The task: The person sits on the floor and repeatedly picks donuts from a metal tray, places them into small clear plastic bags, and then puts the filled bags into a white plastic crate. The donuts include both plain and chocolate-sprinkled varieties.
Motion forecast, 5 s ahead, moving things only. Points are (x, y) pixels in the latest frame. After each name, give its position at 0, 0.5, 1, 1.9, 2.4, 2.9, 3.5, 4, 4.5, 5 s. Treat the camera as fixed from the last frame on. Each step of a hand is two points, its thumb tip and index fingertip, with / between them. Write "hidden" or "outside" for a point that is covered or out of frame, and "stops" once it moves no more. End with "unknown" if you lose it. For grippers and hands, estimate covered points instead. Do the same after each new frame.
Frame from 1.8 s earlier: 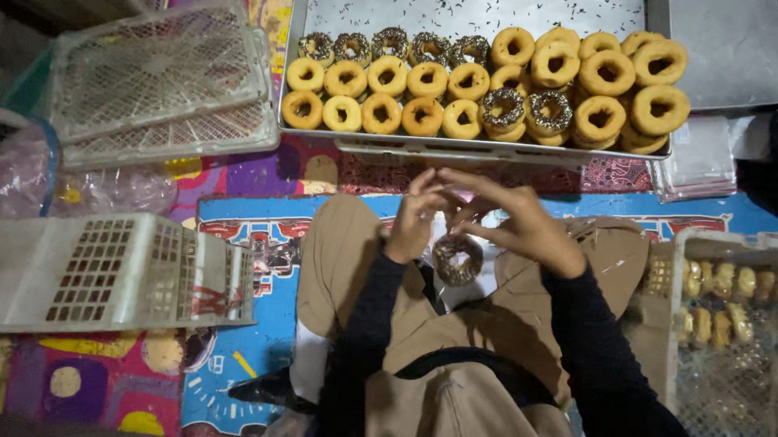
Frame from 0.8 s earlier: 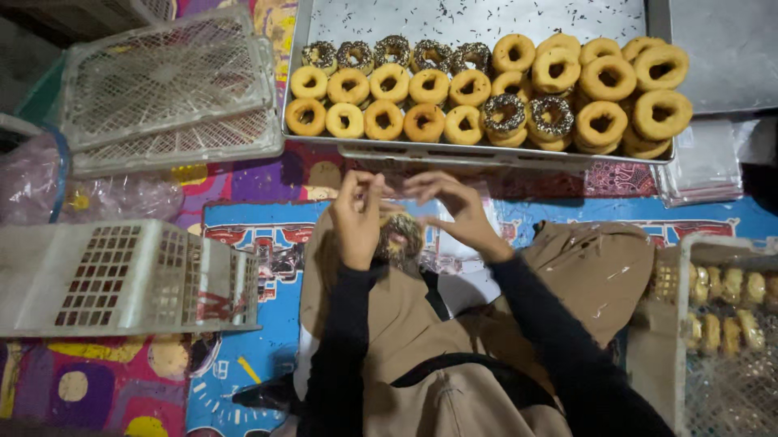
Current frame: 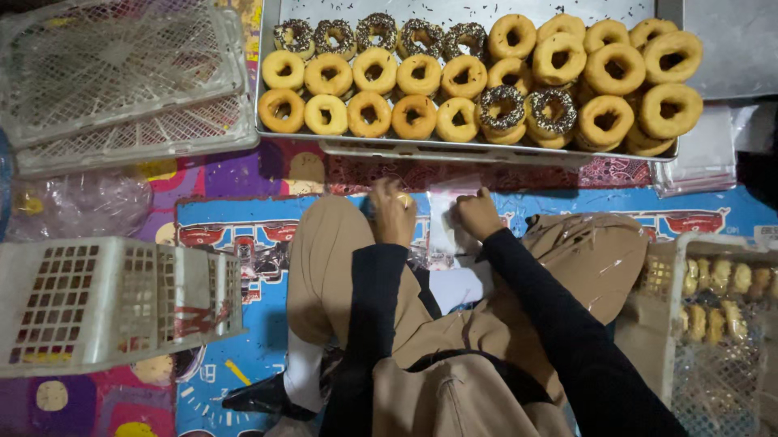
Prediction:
chocolate-sprinkled donut: (401, 204) (399, 222) (399, 222) (399, 222) (399, 222) (399, 222) (399, 222) hidden hidden hidden
small clear plastic bag: (402, 205) (399, 222) (399, 222) (399, 222) (399, 222) (399, 222) (399, 222) hidden hidden hidden
chocolate-sprinkled donut: (501, 109) (501, 109) (495, 113) (461, 258) (435, 278) (396, 308) (389, 261) (396, 213) (396, 223) (396, 223)
small clear plastic bag: (452, 206) (463, 219) (370, 214) (396, 276) (503, 402) (409, 375) (388, 264) (396, 214) (395, 224) (395, 224)
small clear plastic bag: hidden hidden hidden hidden hidden hidden hidden (449, 208) (498, 213) (393, 194)
left hand: (413, 204)/(398, 187) (471, 234)/(460, 211) (342, 196)/(356, 180) (403, 224)/(403, 199) (459, 270)/(452, 264) (374, 269)/(368, 262) (371, 257)/(361, 261) (392, 211)/(383, 196) (506, 235)/(515, 219) (377, 180)/(387, 176)
right hand: (458, 222)/(459, 217) (465, 248)/(480, 207) (491, 135)/(511, 71) (441, 259)/(446, 200) (473, 270)/(472, 251) (492, 248)/(488, 228) (413, 258)/(412, 266) (454, 220)/(453, 213) (503, 246)/(495, 216) (496, 168)/(527, 132)

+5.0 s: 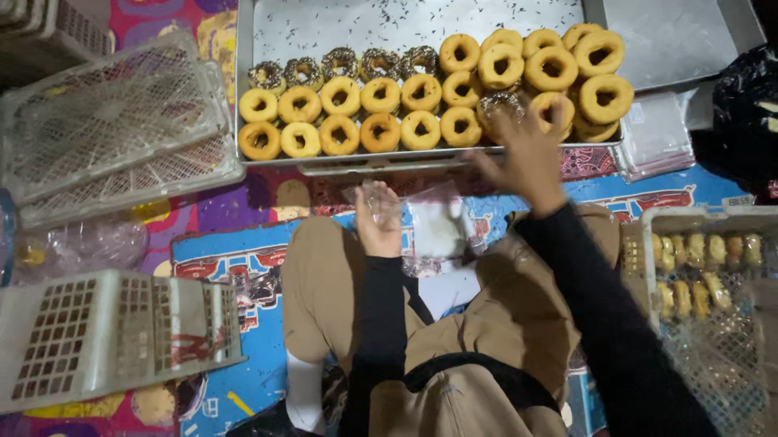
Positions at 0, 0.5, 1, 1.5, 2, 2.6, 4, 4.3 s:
chocolate-sprinkled donut: (500, 112) (430, 214) (400, 203) (440, 222) (421, 227) (365, 245) (773, 275) (755, 293)
small clear plastic bag: (376, 202) (379, 204) (397, 204) (436, 221) (423, 226) (364, 233) (769, 275) (753, 293)
left hand: (359, 190)/(368, 185) (349, 201)/(361, 175) (385, 214)/(367, 183) (427, 243)/(421, 232) (416, 255)/(413, 236) (329, 203)/(332, 206) (533, 260)/(542, 235) (476, 237)/(485, 226)
right hand: (462, 165)/(486, 129) (434, 227)/(479, 147) (412, 225)/(432, 170) (451, 230)/(443, 202) (440, 255)/(438, 239) (386, 220)/(384, 208) (720, 279)/outside (745, 291)/outside

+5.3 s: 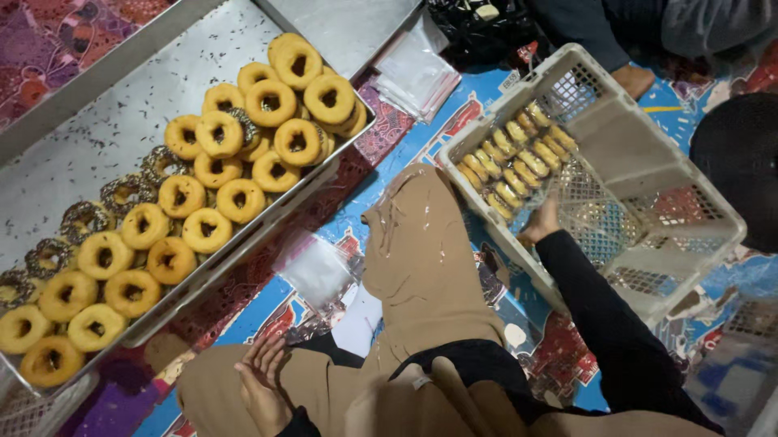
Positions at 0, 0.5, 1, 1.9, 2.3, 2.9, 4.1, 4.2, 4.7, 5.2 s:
golden donut with sprinkled side: (297, 142) (297, 142) (297, 142) (297, 142) (274, 143) (198, 362) outside outside (204, 383) (247, 331)
small clear plastic bag: hidden hidden (286, 266) (227, 326) (212, 343) (195, 372) outside outside (200, 392) (244, 334)
left hand: (233, 363)/(262, 337) (229, 402)/(252, 372) (240, 386)/(248, 366) (209, 309)/(226, 297) (188, 352)/(206, 327) (197, 361)/(173, 329) outside outside (196, 400)/(195, 404) (247, 330)/(227, 334)
right hand: (553, 176)/(519, 175) (442, 212)/(440, 199) (302, 269)/(298, 267) (255, 270)/(259, 248) (258, 158)/(262, 116) (234, 370)/(189, 322) (287, 331)/(262, 329) (299, 297)/(268, 287) (239, 346)/(253, 349) (309, 282)/(296, 272)

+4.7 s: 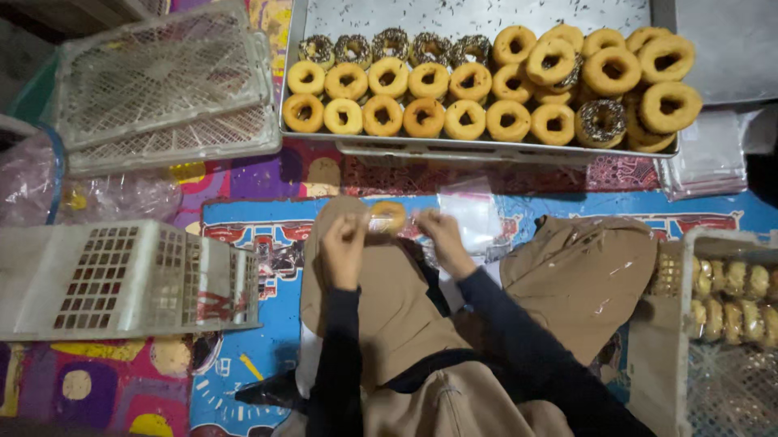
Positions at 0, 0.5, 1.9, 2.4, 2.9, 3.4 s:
golden donut with sprinkled side: (385, 218) (413, 216) (412, 211) (412, 211) (412, 211) hidden
small clear plastic bag: (385, 221) (413, 215) (412, 211) (412, 211) (412, 211) hidden
chocolate-sprinkled donut: (602, 121) (602, 121) (602, 121) (602, 121) (602, 121) (587, 157)
small clear plastic bag: hidden (462, 209) (461, 201) (484, 215) (486, 177) (445, 186)
left hand: (365, 223)/(359, 224) (405, 215)/(392, 205) (437, 223)/(437, 212) (485, 210)/(490, 206) (458, 154)/(471, 154) (409, 176)/(433, 171)
right hand: (411, 219)/(415, 231) (458, 229)/(458, 213) (457, 214)/(454, 204) (494, 237)/(487, 228) (510, 218)/(519, 182) (565, 177)/(640, 163)

